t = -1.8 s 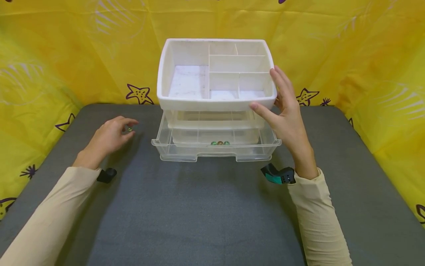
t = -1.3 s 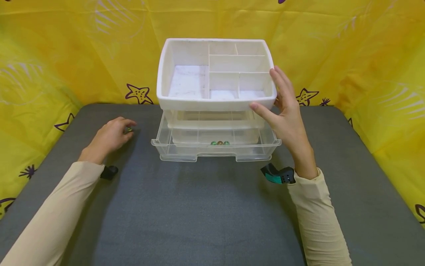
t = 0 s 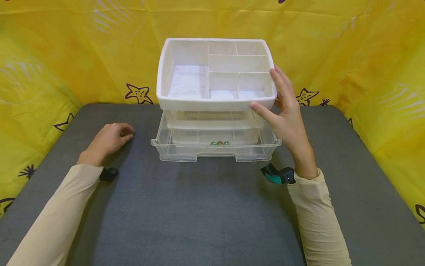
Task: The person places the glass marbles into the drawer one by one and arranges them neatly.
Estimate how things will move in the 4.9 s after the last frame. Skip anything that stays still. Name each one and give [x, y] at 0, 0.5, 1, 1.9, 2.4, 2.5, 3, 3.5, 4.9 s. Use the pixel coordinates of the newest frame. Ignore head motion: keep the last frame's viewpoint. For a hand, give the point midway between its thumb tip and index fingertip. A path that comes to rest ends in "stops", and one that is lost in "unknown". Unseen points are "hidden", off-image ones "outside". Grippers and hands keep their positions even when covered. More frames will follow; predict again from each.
yellow-green glass marble: hidden hidden hidden hidden hidden hidden [143, 120] [146, 116] [181, 115]
left hand: [129, 135] [131, 135] [133, 134] [139, 130] [141, 128] [141, 127] [142, 123] [143, 119] [178, 118]

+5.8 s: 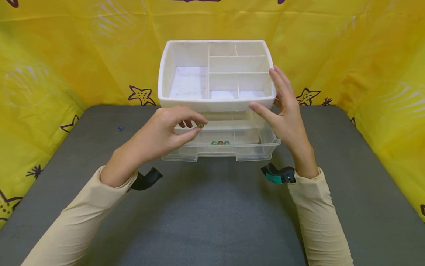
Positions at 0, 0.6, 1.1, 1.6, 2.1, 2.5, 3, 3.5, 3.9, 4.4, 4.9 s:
yellow-green glass marble: [201, 125] [203, 130] [203, 134] [207, 143] stops
left hand: [200, 128] [200, 131] [201, 135] [201, 132] [195, 123] [178, 117] [160, 114] [150, 115] [143, 115] [130, 116] [127, 120]

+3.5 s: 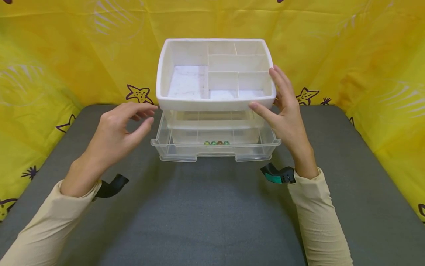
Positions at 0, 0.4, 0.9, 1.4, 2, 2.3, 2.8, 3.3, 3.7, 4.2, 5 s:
left hand: [148, 114] [141, 115] [128, 116] [125, 120] [121, 123] [119, 126] [118, 128] [118, 129] [118, 128] [117, 131] [121, 134]

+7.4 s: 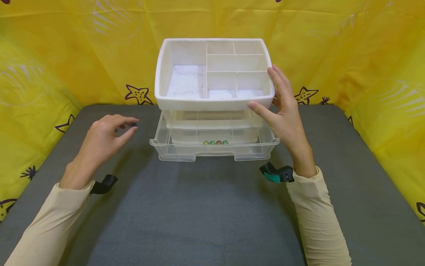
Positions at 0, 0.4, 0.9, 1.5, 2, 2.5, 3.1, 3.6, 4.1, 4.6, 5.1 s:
blue glass marble: [134, 124] [137, 122] [141, 119] [156, 115] [177, 116] [192, 120] [196, 129] [198, 132] [199, 143] [199, 143] hidden
left hand: [131, 126] [134, 123] [141, 121] [155, 116] [177, 119] [193, 123] [195, 132] [196, 134] [194, 129] [202, 133] [214, 155]

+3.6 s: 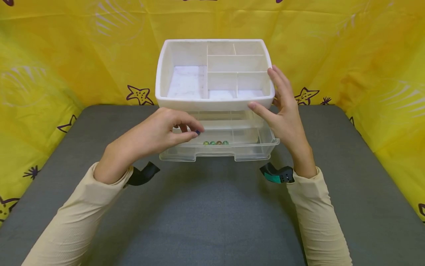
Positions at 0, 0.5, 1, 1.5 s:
blue glass marble: [198, 132] [199, 144] [199, 144] hidden
left hand: [196, 135] [194, 129] [202, 134] [213, 156]

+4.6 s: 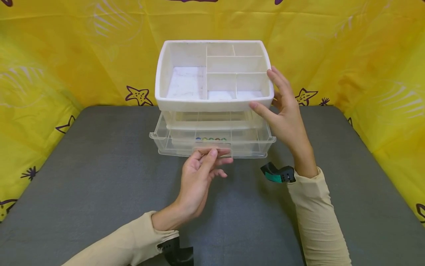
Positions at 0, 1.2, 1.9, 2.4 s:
clear plastic drawer: [213, 138] [211, 121] stops
left hand: [216, 152] [217, 125] [217, 122] [206, 126]

